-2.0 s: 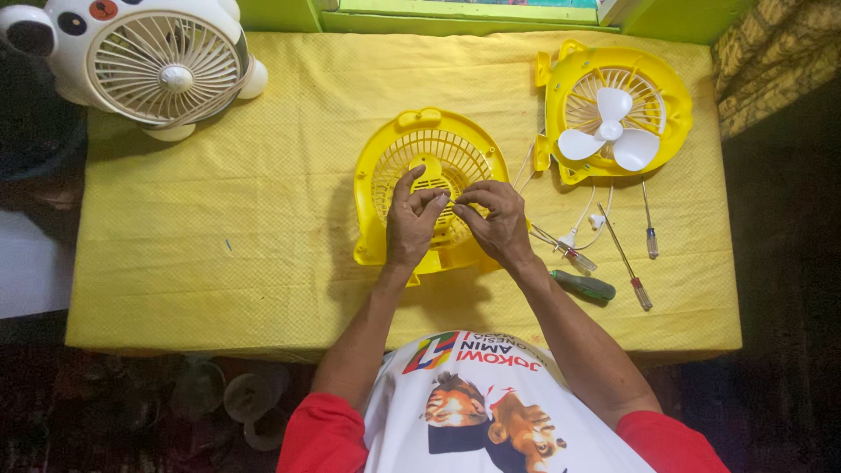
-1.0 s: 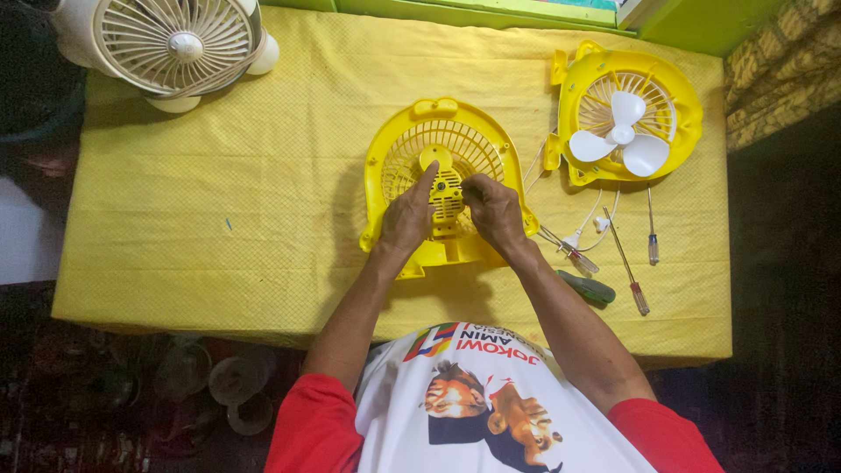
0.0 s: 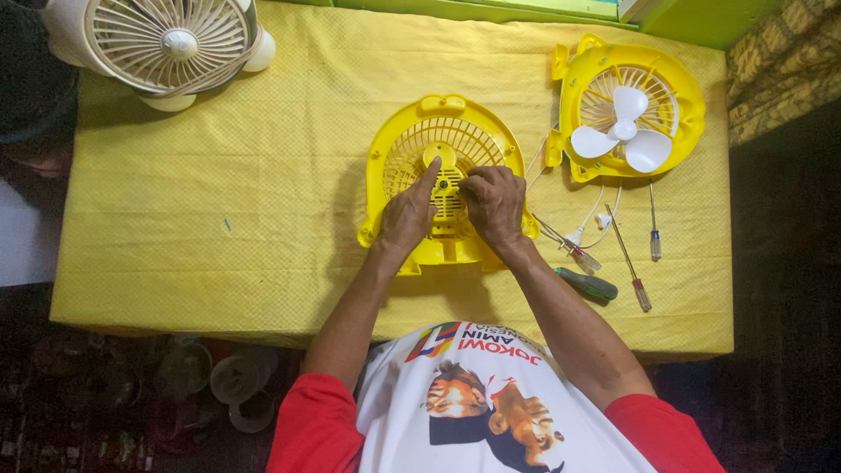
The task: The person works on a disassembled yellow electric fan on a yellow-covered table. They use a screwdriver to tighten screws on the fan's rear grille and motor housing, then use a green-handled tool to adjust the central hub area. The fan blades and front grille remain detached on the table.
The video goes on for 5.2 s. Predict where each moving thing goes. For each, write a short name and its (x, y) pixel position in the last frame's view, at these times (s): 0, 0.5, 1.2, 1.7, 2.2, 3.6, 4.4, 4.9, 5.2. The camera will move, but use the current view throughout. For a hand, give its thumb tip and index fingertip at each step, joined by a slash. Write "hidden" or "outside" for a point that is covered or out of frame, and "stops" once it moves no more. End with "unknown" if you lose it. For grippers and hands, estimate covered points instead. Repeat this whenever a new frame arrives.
green-handled screwdriver: (578, 281) (578, 281) (578, 281) (617, 277) (612, 278) (489, 177) stops
left hand: (432, 211)/(433, 158) (437, 210)/(434, 157) (537, 212)/(538, 203) (602, 272)/(611, 264) (595, 274)/(602, 268) (482, 189)/(480, 165) (486, 189)/(485, 164) (485, 186)/(477, 159) (484, 186)/(482, 153)
right hand: (461, 192)/(462, 187) (470, 186)/(466, 179) (602, 208)/(604, 201) (638, 275)/(641, 264) (627, 296)/(633, 274) (495, 185)/(500, 153) (495, 178)/(501, 147) (483, 182)/(495, 142) (487, 179)/(489, 143)

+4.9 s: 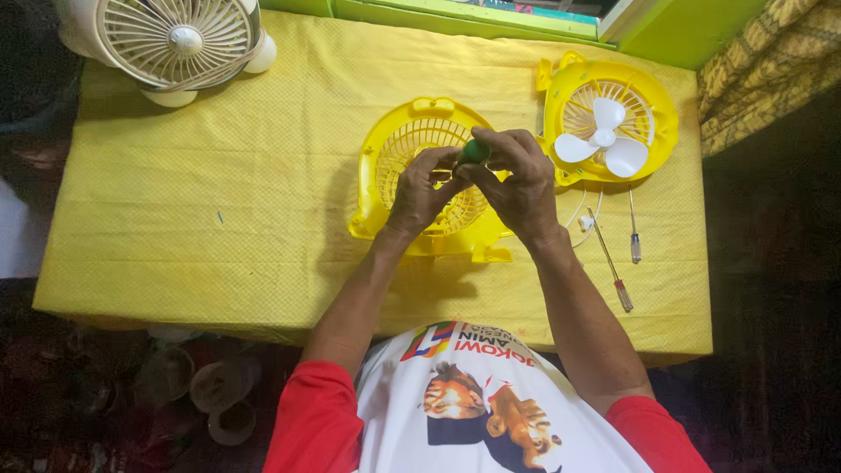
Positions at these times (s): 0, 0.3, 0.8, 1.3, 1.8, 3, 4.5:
left hand: (467, 177)/(459, 152) (466, 177)/(464, 146) (469, 183)/(458, 135) (473, 184)/(455, 128) (468, 183)/(455, 134) (441, 220)/(437, 171) (441, 220)/(436, 170)

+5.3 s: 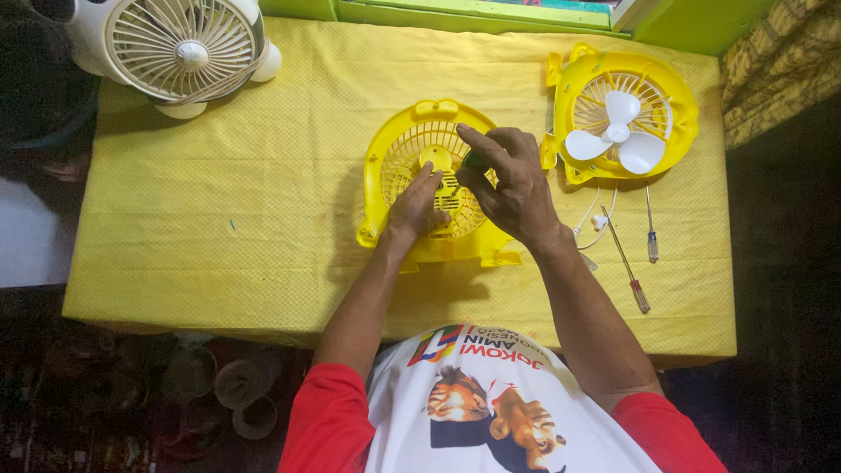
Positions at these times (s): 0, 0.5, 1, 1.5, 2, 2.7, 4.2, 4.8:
green-handled screwdriver: (473, 163) (477, 160) (475, 163) (495, 156) (524, 158) (477, 161) (440, 156) (437, 162)
left hand: (446, 220)/(440, 169) (445, 221)/(438, 170) (446, 220)/(438, 170) (464, 226)/(428, 151) (458, 217)/(429, 143) (414, 194)/(407, 153) (433, 188)/(435, 177) (433, 188)/(436, 176)
right hand: (465, 177)/(464, 130) (463, 164)/(477, 130) (466, 172)/(464, 133) (474, 164)/(500, 135) (504, 161)/(530, 131) (465, 170)/(476, 130) (430, 175)/(437, 122) (430, 181)/(425, 136)

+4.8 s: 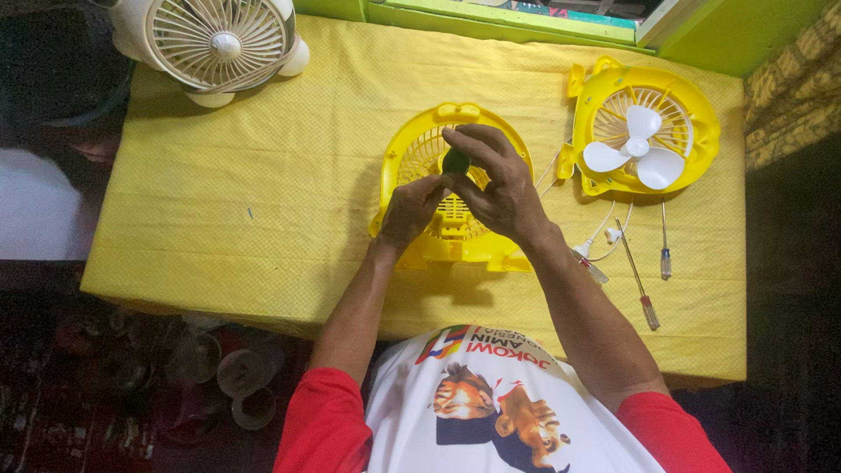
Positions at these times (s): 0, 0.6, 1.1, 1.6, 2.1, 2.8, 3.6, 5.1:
left hand: (448, 190)/(451, 179) (448, 189)/(447, 181) (450, 190)/(452, 178) (450, 194)/(449, 177) (432, 195)/(448, 185) (436, 204)/(442, 193) (438, 210)/(439, 193) (450, 228)/(428, 174)

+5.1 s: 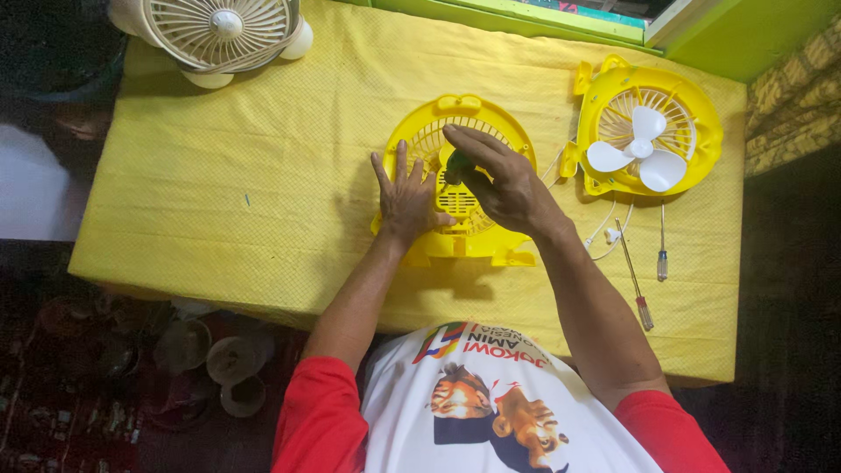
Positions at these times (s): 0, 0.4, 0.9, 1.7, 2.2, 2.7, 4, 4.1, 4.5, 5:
right hand: (459, 176)/(448, 131) (439, 166)/(442, 128) (443, 166)/(456, 130) (438, 167)/(439, 127) (441, 170)/(443, 137) (451, 180)/(445, 128) (442, 172)/(453, 129) (448, 175)/(453, 128) (449, 162)/(453, 131) (453, 178)/(448, 127)

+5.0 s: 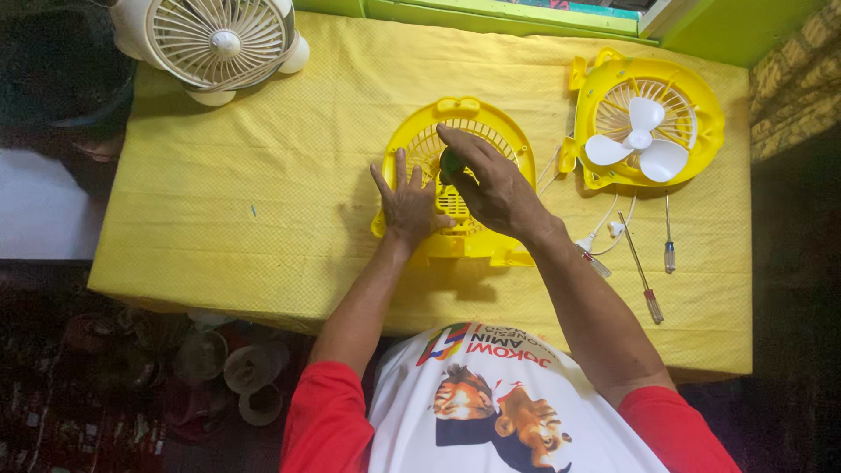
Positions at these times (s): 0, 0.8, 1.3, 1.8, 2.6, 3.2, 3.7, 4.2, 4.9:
green-handled screwdriver: (451, 164) (510, 149) (505, 160) (489, 166) stops
right hand: (450, 178)/(442, 128) (495, 157)/(517, 124) (492, 167)/(509, 133) (485, 180)/(484, 137) (483, 181)/(485, 135) (483, 162)/(492, 128) (485, 168)/(498, 133) (492, 178)/(497, 122) (480, 179)/(489, 124)

